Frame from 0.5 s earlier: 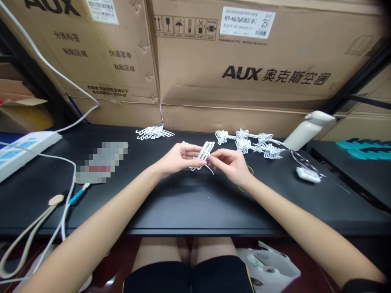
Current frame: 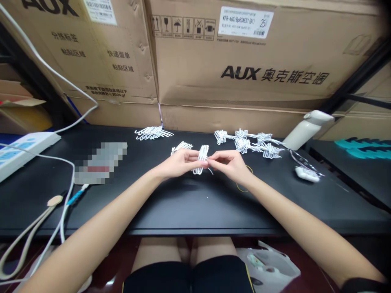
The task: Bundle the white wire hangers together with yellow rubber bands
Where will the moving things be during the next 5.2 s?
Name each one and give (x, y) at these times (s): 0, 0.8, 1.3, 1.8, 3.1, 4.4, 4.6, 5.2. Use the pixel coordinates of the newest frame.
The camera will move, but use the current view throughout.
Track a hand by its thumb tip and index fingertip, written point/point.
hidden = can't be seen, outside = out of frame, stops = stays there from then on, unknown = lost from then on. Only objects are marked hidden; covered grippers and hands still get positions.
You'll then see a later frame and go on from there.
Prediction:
bunch of white wire hangers: (201, 159) (182, 139) (185, 143) (190, 148) (200, 153) (199, 164) (198, 164) (180, 145)
white wire hanger: hidden (203, 161) (215, 151) (212, 149) hidden hidden hidden (202, 156)
left hand: (207, 165)/(213, 159) (186, 137)/(187, 128) (190, 142)/(193, 133) (196, 149)/(199, 138) (206, 154)/(208, 141) (209, 167)/(212, 165) (209, 170)/(211, 166) (181, 134)/(187, 139)
right hand: (208, 163)/(206, 165) (209, 163)/(211, 166) (220, 145)/(220, 149) (220, 143)/(220, 147) (210, 152)/(210, 156) (206, 167)/(205, 170) (204, 168)/(204, 170) (204, 164)/(201, 153)

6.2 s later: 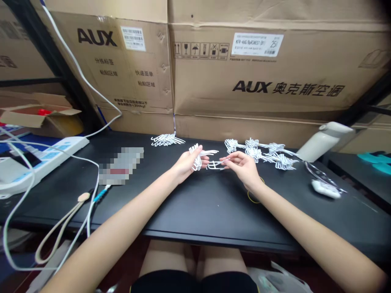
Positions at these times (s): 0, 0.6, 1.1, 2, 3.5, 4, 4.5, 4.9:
bunch of white wire hangers: (197, 157) (196, 155) (199, 158) (208, 164) (216, 169) (215, 174) stops
white wire hanger: (214, 165) (216, 171) (221, 157) hidden hidden hidden hidden hidden
left hand: (203, 146)/(206, 154) (202, 145)/(205, 153) (208, 149)/(206, 159) (218, 161)/(217, 163) (224, 175)/(220, 172) (224, 184)/(222, 174) (223, 186)/(221, 179) (218, 186)/(225, 175)
right hand: (223, 160)/(227, 160) (226, 166)/(228, 166) (234, 164)/(232, 166) (227, 168)/(223, 171) (220, 179)/(221, 178) (221, 183)/(221, 180) stops

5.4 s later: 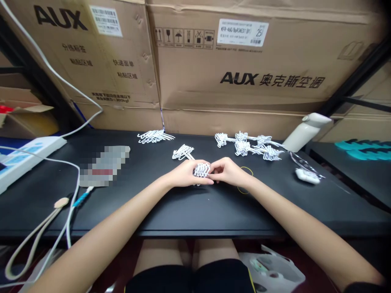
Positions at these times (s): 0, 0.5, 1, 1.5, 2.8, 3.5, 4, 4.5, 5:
bunch of white wire hangers: (202, 171) (189, 156) (164, 145) (175, 152) (197, 164) (193, 163) (164, 144) (184, 157) (192, 162)
white wire hanger: hidden hidden (187, 156) (211, 157) hidden hidden hidden hidden hidden
white wire hanger: hidden hidden hidden hidden hidden hidden (189, 157) (210, 160) (205, 163)
left hand: (213, 183)/(213, 172) (200, 156)/(199, 156) (169, 137)/(170, 137) (188, 144)/(187, 148) (210, 162)/(208, 161) (206, 166)/(204, 162) (172, 138)/(172, 137) (198, 154)/(195, 155) (207, 159)/(205, 162)
right hand: (207, 179)/(208, 179) (213, 155)/(211, 159) (192, 159)/(194, 161) (219, 160)/(218, 162) (212, 166)/(208, 167) (206, 164)/(205, 164) (196, 159)/(197, 161) (220, 164)/(220, 165) (214, 167)/(214, 168)

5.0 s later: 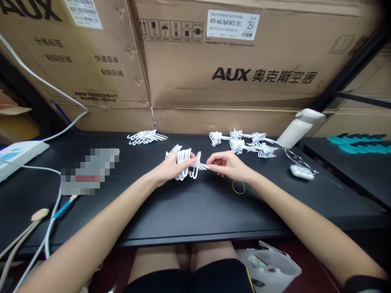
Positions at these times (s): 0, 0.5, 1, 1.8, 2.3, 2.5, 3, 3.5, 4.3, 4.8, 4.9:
bunch of white wire hangers: (184, 164) (189, 167) (189, 169) (193, 171) (192, 172) (192, 171) (156, 145) (164, 150) (181, 164) (185, 167) (186, 167)
white wire hanger: hidden hidden hidden hidden hidden hidden (175, 154) (188, 158) (196, 164) hidden hidden
left hand: (199, 160)/(197, 163) (201, 165)/(201, 161) (202, 171)/(198, 165) (203, 184)/(202, 171) (203, 185)/(203, 174) (202, 179)/(199, 177) (162, 135)/(163, 137) (177, 145)/(176, 146) (195, 162)/(195, 164) (198, 168)/(199, 162) (199, 170)/(199, 166)
right hand: (207, 168)/(207, 169) (205, 169)/(205, 171) (201, 177)/(199, 175) (201, 179)/(202, 176) (197, 180)/(200, 179) (198, 180)/(200, 178) (188, 160)/(189, 159) (197, 162)/(199, 164) (205, 168)/(205, 168) (201, 170)/(202, 171) (200, 171)/(201, 173)

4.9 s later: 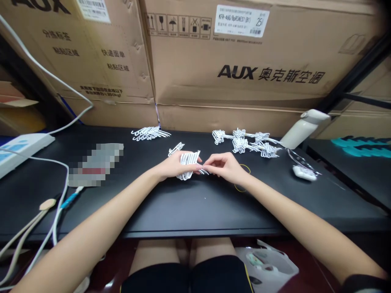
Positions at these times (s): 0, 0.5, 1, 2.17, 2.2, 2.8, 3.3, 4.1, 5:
bunch of white wire hangers: (189, 164) (160, 139) (159, 141) (187, 162) (188, 162) (190, 161) (190, 165) (159, 141) (184, 158)
white wire hanger: hidden (177, 150) (178, 151) (202, 164) (202, 164) hidden hidden hidden hidden
white wire hanger: hidden (175, 149) (175, 149) (175, 149) (175, 149) (175, 149) (175, 149) (178, 156) (198, 158)
left hand: (202, 167)/(203, 163) (170, 133)/(167, 132) (169, 133)/(166, 133) (201, 164)/(198, 163) (201, 164)/(198, 163) (201, 162)/(199, 161) (202, 172)/(200, 164) (169, 133)/(165, 132) (198, 158)/(197, 154)
right hand: (204, 168)/(204, 170) (201, 157)/(201, 159) (186, 155)/(187, 158) (211, 166)/(212, 167) (211, 165)/(212, 167) (208, 164)/(208, 165) (201, 173)/(204, 173) (186, 160)/(189, 161) (207, 164)/(208, 165)

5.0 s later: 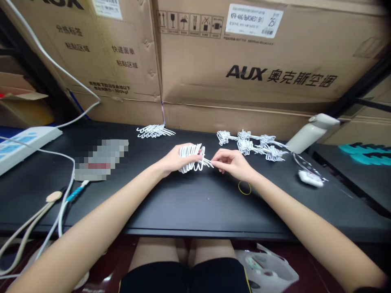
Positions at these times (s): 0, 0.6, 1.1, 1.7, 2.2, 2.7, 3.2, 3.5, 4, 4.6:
bunch of white wire hangers: (189, 157) (192, 159) (199, 163) (198, 166) (197, 169) (196, 168) (198, 166) (198, 167) (197, 169) (195, 169)
left hand: (204, 157)/(202, 154) (205, 160)/(202, 151) (210, 172)/(209, 159) (208, 174)/(208, 161) (209, 177)/(208, 168) (207, 174)/(206, 167) (208, 168)/(209, 161) (208, 169)/(209, 156) (210, 170)/(209, 156) (194, 173)/(203, 156)
right hand: (212, 164)/(213, 165) (211, 163)/(209, 165) (208, 172)/(209, 167) (205, 173)/(208, 172) (205, 175)/(210, 176) (200, 183)/(210, 171) (205, 172)/(209, 170) (209, 175)/(211, 172) (204, 176)/(210, 175) (204, 181)/(208, 161)

